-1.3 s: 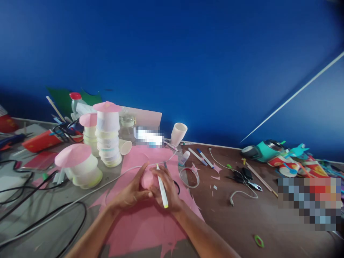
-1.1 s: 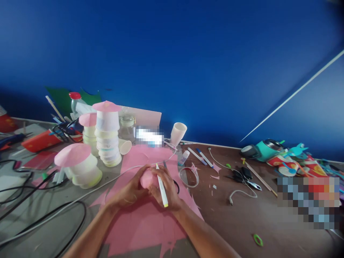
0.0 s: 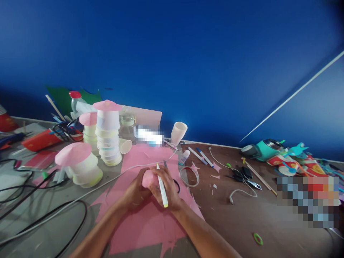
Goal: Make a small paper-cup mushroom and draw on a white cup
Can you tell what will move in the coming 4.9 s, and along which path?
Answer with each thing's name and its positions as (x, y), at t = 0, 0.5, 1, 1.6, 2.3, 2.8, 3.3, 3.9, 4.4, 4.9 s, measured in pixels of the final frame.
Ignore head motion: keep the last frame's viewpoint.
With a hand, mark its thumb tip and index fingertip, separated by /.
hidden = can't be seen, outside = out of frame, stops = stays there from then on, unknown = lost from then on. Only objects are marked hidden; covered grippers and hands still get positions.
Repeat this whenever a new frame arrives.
pink paper cone cap: (149, 178) (149, 179) (148, 167) (159, 171) (153, 172) (154, 173) (155, 178) (152, 179) stops
small white and yellow paper cup: hidden hidden (149, 184) (152, 193) (152, 191) (149, 183) hidden hidden hidden hidden
white marker with yellow end: (162, 186) (162, 186) (171, 182) (174, 177) (171, 184) (178, 181) (171, 181) (167, 184) stops
left hand: (153, 188)/(153, 171) (154, 188)/(153, 171) (155, 181)/(153, 172) (156, 187)/(162, 181) (155, 185)/(154, 167) (153, 183)/(149, 167) (155, 190)/(154, 168) (156, 186)/(160, 173) (155, 186)/(159, 173) (146, 182)/(151, 165)
right hand: (150, 185)/(150, 170) (149, 186)/(150, 171) (160, 178)/(163, 164) (163, 171)/(166, 162) (163, 177)/(161, 171) (169, 178)/(167, 166) (161, 178)/(159, 168) (155, 182)/(153, 170) (152, 183)/(150, 170) (152, 183)/(151, 170)

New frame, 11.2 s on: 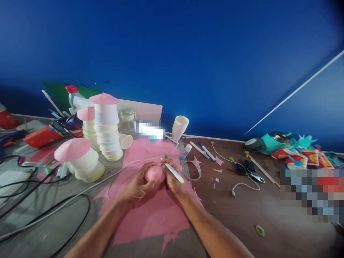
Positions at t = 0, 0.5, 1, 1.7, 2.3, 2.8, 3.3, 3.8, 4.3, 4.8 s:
white marker with yellow end: (173, 171) (173, 171) (174, 172) (165, 187) (166, 180) (166, 180) (166, 180) (166, 181) (169, 179) (175, 177)
right hand: (162, 165)/(161, 163) (162, 165)/(161, 163) (163, 164)/(162, 162) (155, 181)/(153, 171) (158, 173)/(156, 164) (158, 173)/(156, 164) (158, 172)/(156, 164) (159, 173)/(156, 165) (160, 172)/(158, 164) (169, 169)/(165, 161)

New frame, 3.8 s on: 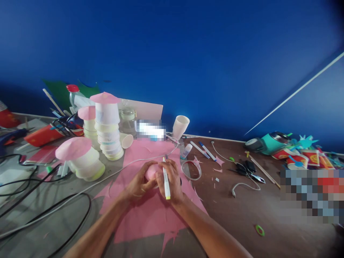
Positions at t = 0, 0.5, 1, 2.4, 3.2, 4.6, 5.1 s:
pink paper cone cap: (154, 172) (153, 172) (155, 172) hidden (126, 157) (135, 163) (134, 162)
small white and yellow paper cup: hidden hidden hidden (153, 176) (153, 175) (161, 163) (162, 162)
white marker with yellow end: (166, 180) (169, 178) (176, 176) (173, 177) (162, 180) (160, 196) (161, 185)
left hand: (159, 176)/(157, 165) (159, 177)/(157, 164) (158, 178)/(155, 161) (122, 152)/(135, 152) (117, 155)/(134, 152) (124, 155)/(139, 155) (126, 155)/(137, 155)
right hand: (159, 172)/(157, 164) (161, 171)/(159, 163) (169, 168)/(165, 160) (161, 171)/(163, 159) (151, 177)/(154, 162) (150, 189)/(152, 172) (157, 173)/(152, 163)

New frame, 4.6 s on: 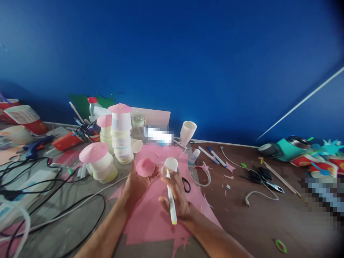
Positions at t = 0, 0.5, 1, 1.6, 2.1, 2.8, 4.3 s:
white marker with yellow end: (171, 199) (173, 189) (183, 170) (177, 178) stops
left hand: (135, 159)/(149, 159) (137, 159)/(147, 159) (148, 165)/(148, 162) stops
right hand: (161, 193)/(162, 176) (167, 177)/(162, 167) (185, 168)/(179, 153) (186, 177)/(179, 163) (211, 171)/(207, 170) (207, 169)/(204, 169) (202, 168)/(196, 168)

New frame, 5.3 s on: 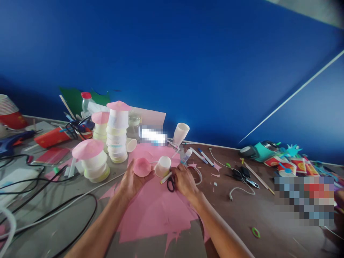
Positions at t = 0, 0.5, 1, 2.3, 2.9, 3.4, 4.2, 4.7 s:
white marker with dark tip: (198, 156) (198, 156) (198, 156) (198, 156) (198, 156) (197, 154) (157, 171) (159, 171)
left hand: (137, 158)/(146, 162) (138, 158)/(146, 161) (137, 159)/(146, 161) (139, 158)/(146, 162) (139, 159)/(146, 161) (139, 158)/(145, 162) (142, 161)/(143, 162) (144, 162)/(148, 168)
right hand: (176, 174)/(169, 171) (176, 172)/(171, 173) (175, 171)/(171, 173) (175, 170)/(171, 172) (190, 170)/(186, 172) (201, 159)/(198, 155) (159, 179)/(154, 180) (161, 178)/(153, 180)

